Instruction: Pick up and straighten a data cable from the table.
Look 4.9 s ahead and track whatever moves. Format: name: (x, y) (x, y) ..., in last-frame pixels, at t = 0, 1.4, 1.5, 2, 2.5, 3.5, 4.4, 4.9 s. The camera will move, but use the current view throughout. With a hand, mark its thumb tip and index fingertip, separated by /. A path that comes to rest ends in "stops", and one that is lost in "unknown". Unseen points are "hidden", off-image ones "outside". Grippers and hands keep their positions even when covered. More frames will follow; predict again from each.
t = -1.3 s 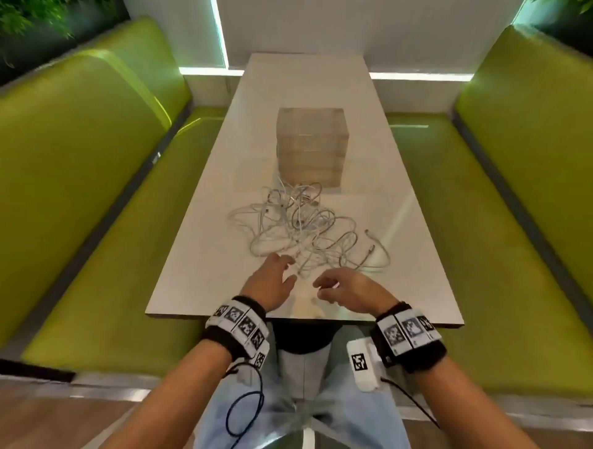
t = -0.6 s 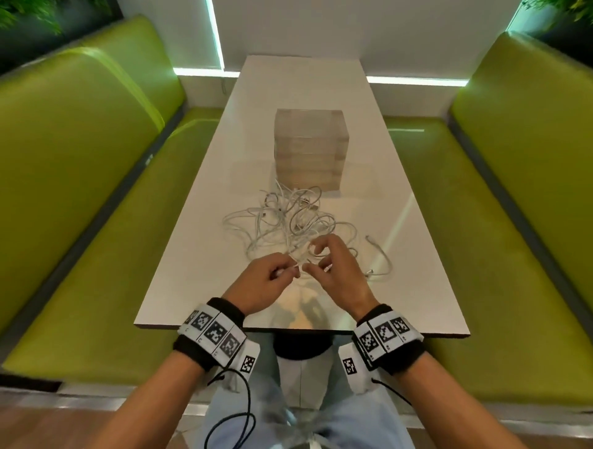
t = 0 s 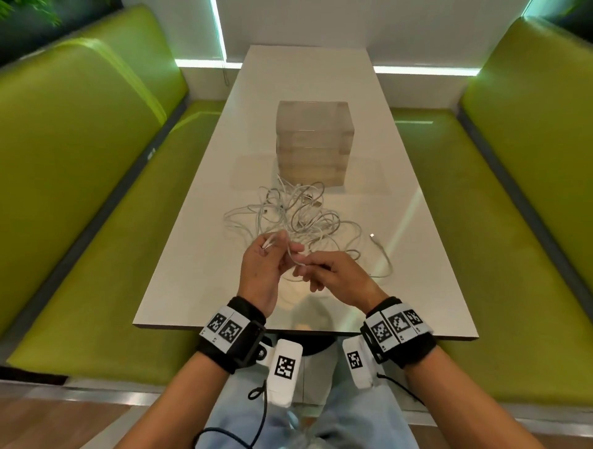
grey braided data cable: hidden hidden hidden hidden hidden hidden (340, 237) (358, 228)
left hand: (284, 232)/(287, 231) (293, 244)/(307, 248) (293, 239)/(305, 238) (320, 245)/(294, 240) (307, 223)/(302, 238) (320, 225)/(293, 245) (245, 201)/(226, 215) (256, 184)/(239, 207)
right hand: (302, 267)/(293, 269) (311, 254)/(314, 259) (313, 255)/(317, 259) (320, 248)/(310, 247) (316, 243)/(318, 242) (316, 238)/(322, 232) (365, 222)/(362, 224) (292, 236)/(292, 216)

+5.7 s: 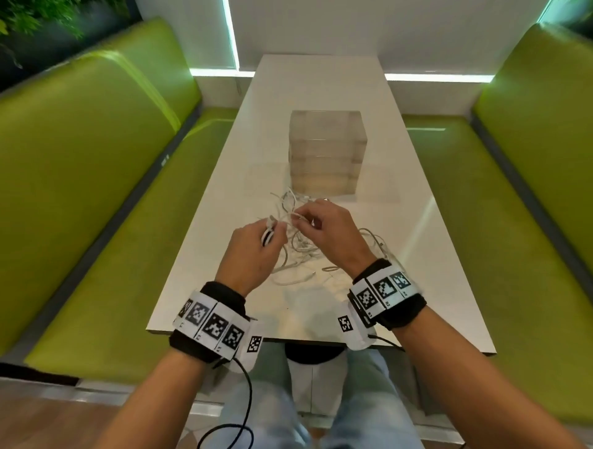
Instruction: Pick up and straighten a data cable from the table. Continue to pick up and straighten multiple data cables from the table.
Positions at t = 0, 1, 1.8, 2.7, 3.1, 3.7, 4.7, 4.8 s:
tangle of white data cables: (296, 236) (305, 212) (314, 238) (314, 238) (314, 238) (314, 238) (308, 233) (306, 232)
thin white data cable: (269, 233) (255, 242) (284, 281) (264, 302) (276, 313) (271, 308) (327, 313) (326, 312)
left hand: (283, 222)/(283, 243) (288, 235)/(284, 223) (238, 214)/(258, 242) (243, 220)/(270, 245) (278, 238)/(301, 266) (239, 216)/(266, 237) (328, 248)/(344, 244) (327, 249)/(343, 243)
right hand: (295, 218)/(293, 218) (279, 246)/(271, 244) (302, 381)/(298, 365) (295, 390)/(300, 392) (321, 280)/(314, 260) (298, 356)/(300, 347) (337, 247)/(336, 253) (333, 251)/(334, 257)

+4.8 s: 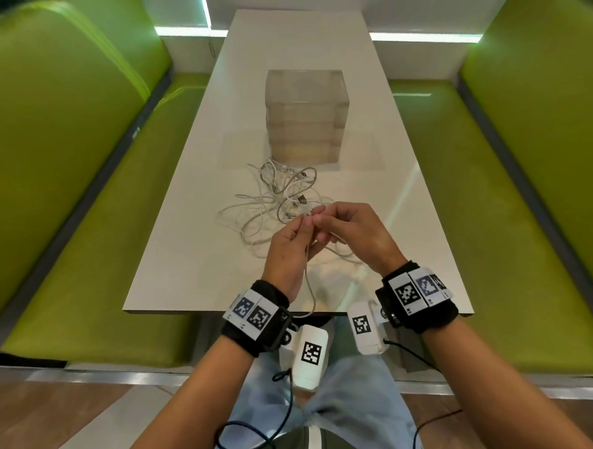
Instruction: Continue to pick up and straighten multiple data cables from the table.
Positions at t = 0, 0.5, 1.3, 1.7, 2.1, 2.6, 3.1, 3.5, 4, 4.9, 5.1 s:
tangle of white data cables: (283, 199) (287, 201) (284, 202) (284, 200) (283, 193) (280, 201) (282, 197) (268, 204) (268, 194) (292, 209) (292, 209)
thin white data cable: (309, 282) (274, 271) (283, 268) (287, 271) (280, 271) (267, 272) (285, 279) (264, 276) (249, 269) (252, 283) (240, 301)
white USB data cable: (310, 219) (210, 207) (229, 177) (257, 204) (277, 194) (231, 182) (272, 197) (226, 183) (201, 184) (251, 233) (262, 245)
grey braided data cable: hidden (342, 240) (329, 242) stops
left hand: (308, 219)/(325, 212) (190, 169)/(207, 179) (243, 176)/(254, 182) (274, 195)/(276, 205) (287, 197)/(280, 213) (243, 183)/(240, 203) (278, 190)/(269, 213) (226, 175)/(235, 195) (173, 163)/(189, 186) (221, 195)/(228, 215) (238, 213)/(245, 232)
right hand: (314, 220)/(315, 227) (337, 215)/(331, 225) (316, 213)/(316, 224) (303, 205)/(298, 207) (293, 206)/(296, 209) (318, 201)/(304, 201) (288, 198)/(292, 200) (272, 187)/(279, 195) (284, 206)/(277, 214) (281, 301)/(278, 288) (298, 268)/(303, 255)

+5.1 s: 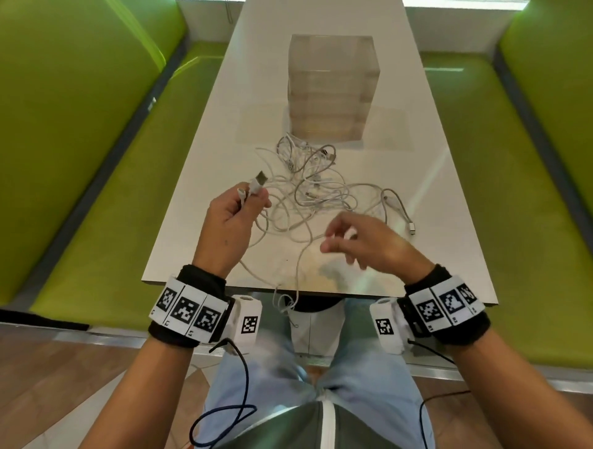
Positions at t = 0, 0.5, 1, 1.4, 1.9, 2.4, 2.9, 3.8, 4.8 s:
tangle of white data cables: (313, 183) (313, 183) (313, 183) (313, 183) (313, 183) (313, 183) (307, 172) (298, 174) (295, 173)
thin white data cable: (259, 278) (272, 291) (280, 274) (281, 272) (288, 277) (293, 271) (308, 268) (294, 271) (268, 283)
white USB data cable: (283, 222) (300, 257) (275, 258) (280, 251) (283, 256) (293, 250) (317, 260) (292, 261) (292, 188)
grey braided data cable: (387, 204) (387, 204) (387, 204) (387, 204) (383, 219) (379, 206) (364, 240) (319, 234) (295, 214)
left hand: (259, 188)/(266, 208) (307, 232)/(290, 244) (238, 174)/(253, 175) (250, 172)/(264, 183) (262, 177)/(280, 195) (284, 179)/(303, 191) (316, 187)/(334, 207) (311, 189)/(311, 203) (316, 213)/(311, 218)
right hand: (318, 247)/(323, 235) (304, 239)/(305, 236) (324, 310)/(314, 297) (310, 297)/(304, 292) (402, 225)/(413, 223) (421, 189)/(430, 179) (329, 191)/(343, 168) (303, 184)/(300, 205) (304, 195)/(309, 197)

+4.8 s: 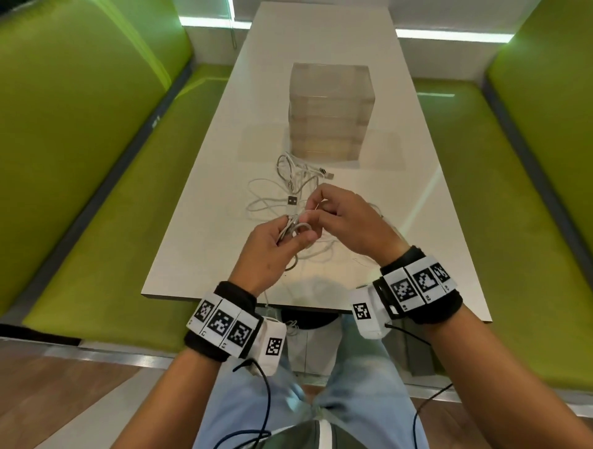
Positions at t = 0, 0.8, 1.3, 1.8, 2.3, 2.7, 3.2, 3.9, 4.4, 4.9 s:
tangle of white data cables: (295, 193) (324, 224) (324, 224) (324, 224) (324, 224) (324, 224) (324, 224) (324, 224) (324, 224) (311, 222)
thin white data cable: (267, 298) (266, 290) (224, 279) (263, 290) (253, 289) (255, 296) (254, 289) (254, 288) (258, 289) (278, 294)
white USB data cable: (292, 206) (258, 191) (176, 185) (274, 203) (250, 202) (258, 207) (238, 208) (226, 193) (244, 200) (287, 205)
grey braided data cable: (296, 233) (268, 196) (229, 189) (269, 217) (261, 228) (269, 236) (281, 236) (297, 273) (289, 281) (305, 290)
left hand: (314, 230)/(310, 235) (278, 202)/(283, 213) (199, 185)/(208, 200) (293, 216)/(287, 236) (271, 214)/(264, 232) (277, 221)/(274, 235) (262, 209)/(264, 219) (233, 195)/(249, 212) (256, 206)/(264, 219) (293, 213)/(315, 223)
right hand: (303, 213)/(308, 214) (294, 231)/(289, 241) (321, 203)/(317, 208) (284, 250)/(285, 262) (292, 320)/(288, 329) (313, 312)/(323, 308) (308, 294)/(311, 298) (322, 266)/(334, 243) (310, 303)/(315, 294) (321, 227)/(310, 228)

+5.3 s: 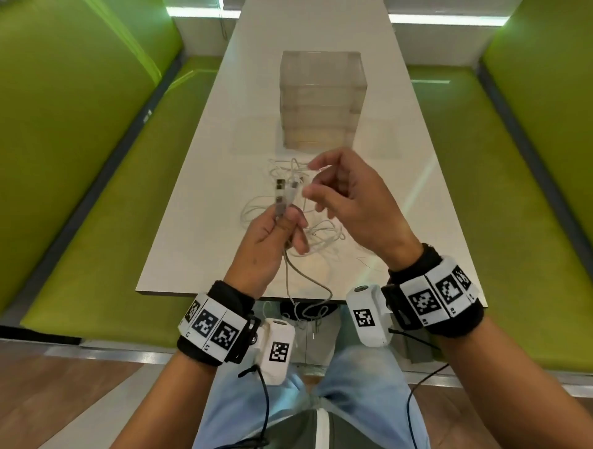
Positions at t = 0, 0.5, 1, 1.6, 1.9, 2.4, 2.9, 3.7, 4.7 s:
tangle of white data cables: (306, 213) (294, 208) (300, 205) (294, 201) (300, 200) (304, 199) (307, 203) (310, 206) (296, 207)
thin white data cable: (286, 282) (254, 274) (278, 277) (258, 275) (270, 278) (234, 267) (270, 271) (271, 270) (253, 286)
white USB data cable: (280, 196) (221, 185) (272, 199) (233, 188) (256, 181) (194, 171) (251, 170) (266, 188) hidden
grey braided data cable: (308, 278) (285, 266) (300, 276) (286, 272) (290, 273) (265, 259) (288, 266) (287, 271) (273, 289)
left hand: (290, 208)/(305, 223) (234, 187)/(253, 204) (290, 193)/(294, 202) (257, 185)/(263, 194) (273, 188)/(284, 199) (217, 166)/(222, 189) (273, 173)/(279, 192) (293, 188)/(290, 206) (290, 237)/(283, 248)
right hand: (307, 188)/(308, 171) (315, 208)/(317, 216) (293, 199)/(297, 211) (300, 201)/(294, 210) (286, 215)/(289, 223) (309, 199)/(302, 203) (293, 218)/(294, 219) (297, 211)/(299, 216) (300, 225)/(288, 219)

